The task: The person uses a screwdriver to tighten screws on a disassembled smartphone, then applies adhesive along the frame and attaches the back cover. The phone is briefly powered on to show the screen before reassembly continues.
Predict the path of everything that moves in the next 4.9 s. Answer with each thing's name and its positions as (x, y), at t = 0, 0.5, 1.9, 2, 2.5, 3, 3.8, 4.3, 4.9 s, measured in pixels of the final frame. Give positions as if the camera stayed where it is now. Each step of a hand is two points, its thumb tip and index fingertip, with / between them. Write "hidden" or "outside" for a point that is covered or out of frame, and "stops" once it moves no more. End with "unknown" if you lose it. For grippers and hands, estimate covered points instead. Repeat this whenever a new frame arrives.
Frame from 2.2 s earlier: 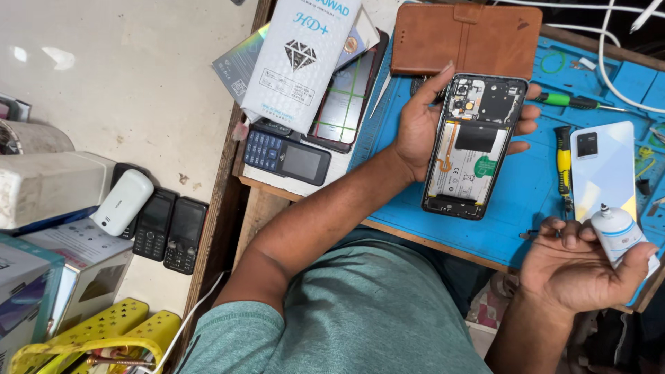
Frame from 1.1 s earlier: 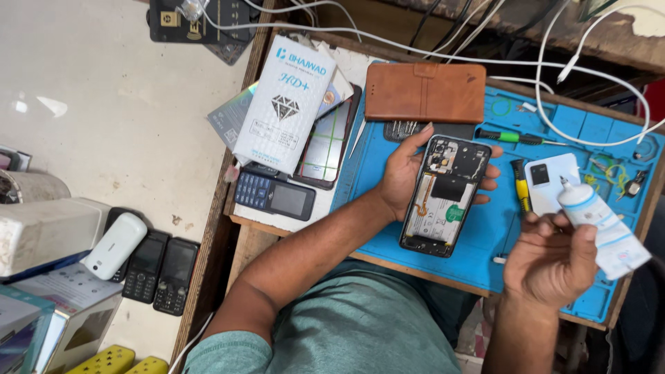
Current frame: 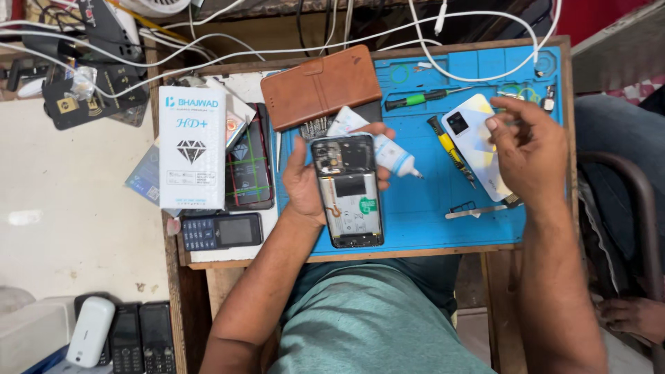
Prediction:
opened smartphone body: (348, 191) (229, 231) (338, 214) (346, 212) (355, 216) stops
white and blue adhesive tube: (374, 143) (231, 175) (362, 168) (369, 168) stops
small black tube cap: (506, 130) (506, 130) (503, 142) (461, 171) (423, 178) stops
left hand: (288, 137)/(378, 127) (123, 222)/(209, 168) (268, 167)/(357, 156) (278, 165)/(366, 155) (285, 164)/(373, 150) stops
right hand: (487, 118)/(492, 97) (552, 122)/(558, 112) (505, 145)/(508, 139) (462, 171)/(468, 163) (433, 179)/(436, 173) (429, 180)/(434, 173) (434, 176)/(437, 170) (428, 177)/(432, 171) (428, 177)/(433, 172)

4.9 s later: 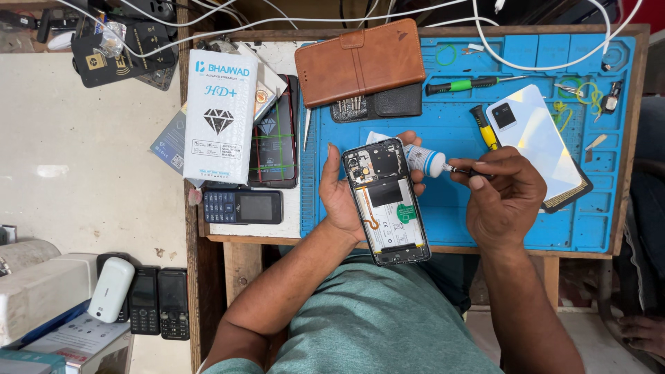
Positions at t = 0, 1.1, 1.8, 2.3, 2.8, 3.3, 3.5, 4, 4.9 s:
opened smartphone body: (386, 202) (387, 201) (388, 206) (397, 207) (379, 190) (343, 192) (389, 183) (392, 181) (396, 185)
white and blue adhesive tube: (409, 155) (401, 153) (399, 155) (409, 161) (396, 137) (382, 137) stops
iridescent pale blue phone back cover: (534, 143) (534, 143) (534, 143) (534, 143) (536, 146) (555, 151) (535, 162) (407, 183) (404, 190)
small black tube cap: (465, 170) (462, 168) (464, 173) (456, 177) (434, 164) stops
left hand: (325, 143)/(413, 136) (329, 158)/(406, 141) (334, 168)/(407, 143) (361, 167)/(421, 144) (368, 153)/(395, 114) (298, 155)/(354, 125) (336, 125)/(411, 123) (337, 130)/(412, 122) (395, 171)/(416, 124)
right hand: (473, 174)/(479, 169) (472, 167)/(475, 166) (469, 174)/(476, 170) (455, 179)/(465, 174) (525, 187)/(563, 168) (589, 173)/(611, 154) (548, 195)/(560, 176) (440, 201)/(444, 181) (413, 215)/(434, 187)

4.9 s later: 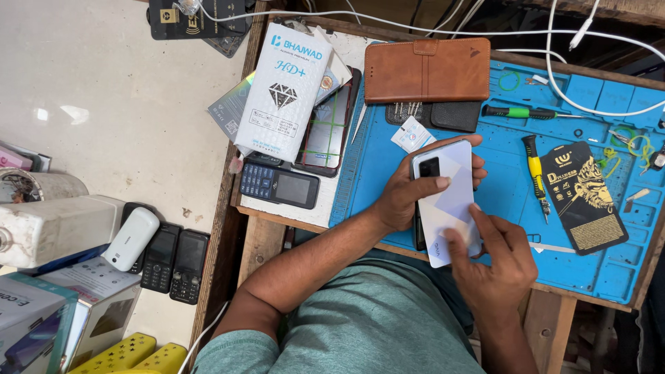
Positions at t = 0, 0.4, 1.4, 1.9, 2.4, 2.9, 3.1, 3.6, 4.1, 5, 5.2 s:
opened smartphone body: (441, 197) (444, 200) (445, 200) (441, 196) (440, 192) (440, 189) (435, 187) (429, 169) (433, 168) (438, 191) (437, 192)
iridescent pale blue phone back cover: (446, 204) (447, 203) (447, 202) (445, 195) (443, 193) (442, 188) (437, 186) (430, 169) (433, 168) (442, 191) (440, 192)
left hand: (446, 183)/(472, 143) (449, 197)/(474, 145) (443, 168)/(475, 141) (434, 165)/(468, 139) (430, 161)/(464, 134) (431, 158)/(464, 131) (426, 152)/(458, 125) (406, 127)/(439, 103) (407, 127)/(441, 103) (430, 165)/(446, 138) (434, 172)/(444, 149)
right hand: (446, 230)/(473, 208) (424, 244)/(473, 206) (423, 243)/(471, 210) (421, 239)/(470, 205) (420, 235)/(468, 200) (419, 232)/(467, 198) (411, 244)/(467, 201) (429, 242)/(443, 227) (430, 236)/(440, 225) (475, 226)/(483, 219) (475, 226)/(484, 221)

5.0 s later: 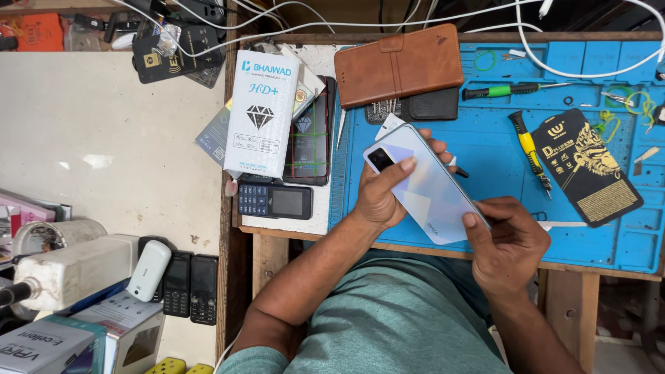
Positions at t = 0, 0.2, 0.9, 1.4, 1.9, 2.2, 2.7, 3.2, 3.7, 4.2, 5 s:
opened smartphone body: (426, 185) (425, 186) (441, 207) (452, 208) (453, 213) (449, 216) (442, 220) (443, 222) (444, 224) (449, 224) (446, 228)
iridescent pale blue phone back cover: (425, 185) (424, 186) (441, 207) (452, 208) (453, 213) (449, 217) (442, 222) (443, 223) (444, 224) (449, 224) (446, 228)
left hand: (412, 161)/(425, 132) (417, 167)/(425, 143) (460, 191)/(456, 155) (453, 193)/(471, 154) (451, 193)/(458, 145) (454, 199)/(463, 149) (454, 209)/(456, 149) (454, 208)/(457, 151) (458, 206)/(464, 148) (459, 204)/(463, 148) (456, 203)/(471, 159)
right hand: (469, 214)/(476, 207) (470, 215)/(477, 209) (467, 183)/(484, 155) (494, 164)/(490, 157) (473, 171)/(477, 157) (470, 174)/(475, 161) (471, 173)/(473, 163) (464, 173)/(470, 161) (487, 180)/(484, 158) (480, 178)/(483, 168) (503, 170)/(490, 172)

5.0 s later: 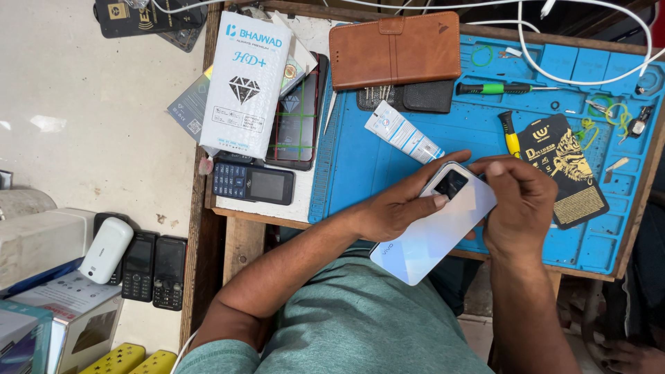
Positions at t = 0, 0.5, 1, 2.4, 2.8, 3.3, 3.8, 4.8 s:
opened smartphone body: (432, 223) (430, 222) (429, 220) (431, 219) (431, 207) (427, 172) (421, 164) (420, 167)
iridescent pale blue phone back cover: (432, 223) (430, 222) (429, 221) (431, 219) (431, 207) (427, 172) (421, 164) (420, 167)
left hand: (446, 199)/(463, 155) (447, 207)/(462, 153) (452, 212)/(465, 154) (439, 197)/(452, 151) (437, 177)/(451, 135) (423, 141)/(430, 98) (416, 134)/(424, 94) (422, 151)/(417, 98)
right hand: (493, 167)/(480, 169) (486, 183)/(489, 171) (472, 187)/(479, 179) (472, 185)/(478, 173) (528, 182)/(514, 164) (425, 221)/(432, 203) (412, 215)/(410, 195) (390, 237)/(407, 203)

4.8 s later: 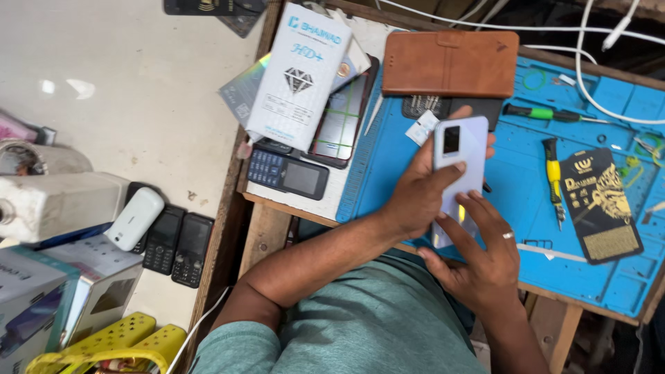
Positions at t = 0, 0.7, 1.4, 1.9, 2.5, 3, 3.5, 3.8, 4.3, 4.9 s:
opened smartphone body: (458, 182) (462, 188) (450, 173) (449, 166) (444, 177) (451, 197) (447, 181) (449, 178) (446, 175) (445, 171)
iridescent pale blue phone back cover: (459, 182) (463, 188) (450, 173) (449, 166) (444, 177) (451, 197) (447, 181) (449, 178) (446, 175) (445, 171)
left hand: (464, 166)/(465, 113) (471, 177)/(473, 117) (444, 151)/(442, 103) (440, 147)/(439, 91) (432, 167)/(456, 110) (442, 190)/(474, 131) (438, 167)/(457, 113) (442, 165)/(459, 108) (446, 155)/(460, 117) (435, 148)/(457, 117)
right hand: (417, 247)/(440, 216) (423, 244)/(445, 220) (437, 231)/(443, 233) (437, 243)/(454, 227) (470, 229)/(472, 228) (476, 219)/(479, 220) (474, 231)/(481, 208) (476, 229)/(484, 206) (480, 216)/(478, 200) (499, 214)/(478, 194)

